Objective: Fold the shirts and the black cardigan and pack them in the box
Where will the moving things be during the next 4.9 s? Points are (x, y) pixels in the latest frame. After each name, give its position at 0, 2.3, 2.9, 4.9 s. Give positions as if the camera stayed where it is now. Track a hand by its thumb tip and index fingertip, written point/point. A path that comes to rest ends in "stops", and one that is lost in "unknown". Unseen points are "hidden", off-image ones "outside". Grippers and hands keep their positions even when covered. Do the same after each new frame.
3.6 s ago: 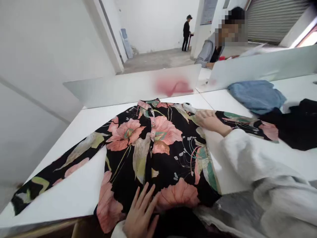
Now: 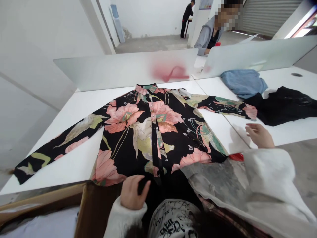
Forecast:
left hand: (145, 182)/(141, 178) (124, 126)/(114, 119) (124, 125)/(115, 115) (161, 172)/(163, 159)
right hand: (244, 127)/(245, 127) (142, 105)/(142, 100) (143, 97)/(146, 92) unknown

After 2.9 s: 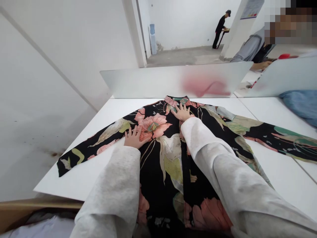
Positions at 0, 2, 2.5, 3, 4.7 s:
black floral shirt: (177, 140) hidden hidden hidden (188, 149)
left hand: (148, 139)/(140, 126) (190, 226)/(194, 205) (212, 236)/(207, 204) (168, 208)/(170, 185) (196, 119)/(193, 118)

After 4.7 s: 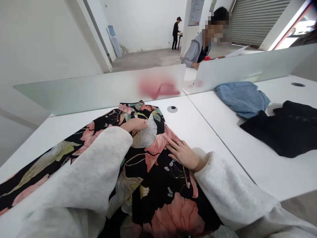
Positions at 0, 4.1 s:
left hand: (149, 125)/(145, 125) (126, 153)/(130, 143)
right hand: (169, 155)/(166, 146) (178, 142)/(172, 134)

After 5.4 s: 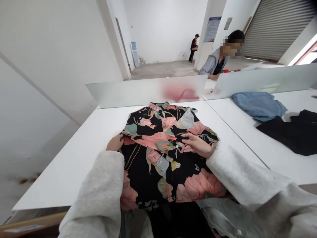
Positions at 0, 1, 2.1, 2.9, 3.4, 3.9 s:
left hand: (123, 139)/(126, 137) (136, 130)/(136, 126) (69, 194)/(72, 180) (108, 207)/(108, 209) (100, 211)/(99, 211) (120, 201)/(117, 198)
right hand: (180, 141)/(181, 137) (183, 148)/(177, 146) (175, 160)/(171, 148) (253, 192)/(254, 200) (252, 187)/(259, 200) (245, 193)/(248, 194)

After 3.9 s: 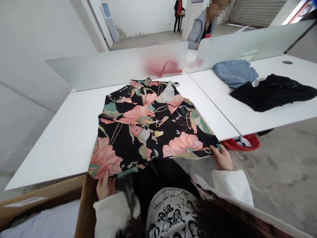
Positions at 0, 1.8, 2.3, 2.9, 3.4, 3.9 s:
black floral shirt: (147, 120) (151, 129) (157, 149) (152, 129) (146, 112) (146, 120)
left hand: (109, 169)/(107, 168) (111, 173)/(106, 166) (82, 237)/(95, 220) (58, 164)/(73, 152) (94, 87)/(92, 89) (109, 109)/(104, 111)
right hand: (210, 145)/(214, 147) (210, 150)/(199, 145) (245, 154)/(228, 148) (227, 110)/(216, 112) (177, 78)/(177, 82) (174, 90)/(176, 91)

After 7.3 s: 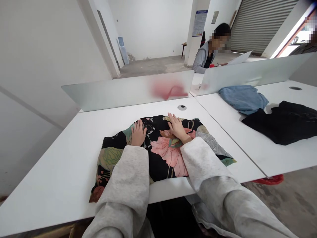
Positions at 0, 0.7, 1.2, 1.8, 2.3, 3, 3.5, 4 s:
left hand: (146, 128)/(141, 120) (149, 133)/(147, 126) (130, 148)/(123, 135) (153, 175)/(152, 162) (109, 183)/(104, 173) (149, 136)/(149, 130) (135, 136)/(130, 130) (119, 138)/(112, 135)
right hand: (169, 123)/(167, 115) (166, 130)/(164, 124) (168, 125)/(168, 116) (166, 172)/(161, 159) (215, 161)/(211, 148) (154, 137)/(150, 130) (155, 134)/(151, 129) unknown

